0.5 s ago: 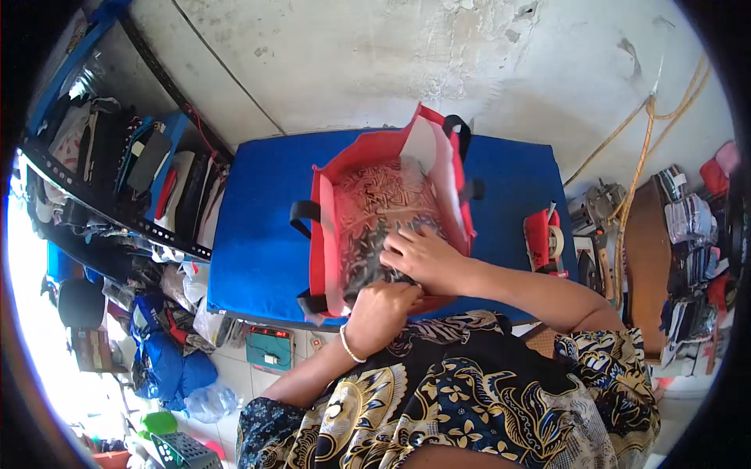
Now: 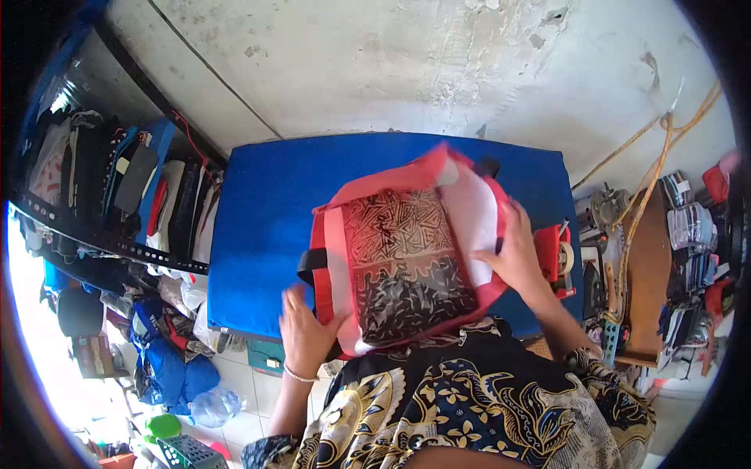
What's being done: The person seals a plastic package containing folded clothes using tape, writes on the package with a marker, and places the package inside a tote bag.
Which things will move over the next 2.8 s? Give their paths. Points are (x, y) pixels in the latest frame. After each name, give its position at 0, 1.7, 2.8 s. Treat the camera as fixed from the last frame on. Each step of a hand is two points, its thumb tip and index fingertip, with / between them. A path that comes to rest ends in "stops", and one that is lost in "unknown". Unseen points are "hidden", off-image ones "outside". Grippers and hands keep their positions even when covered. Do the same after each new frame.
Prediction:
red tote bag with black handles: (405, 249) (416, 266) (382, 379)
plastic package of folded patterned clothes: (407, 264) (443, 280) (362, 401)
left hand: (346, 307)/(305, 288) (416, 320)/(402, 321) (456, 358)/(395, 323)
right hand: (477, 245)/(502, 203) (367, 324)/(352, 316) (455, 367)/(417, 273)

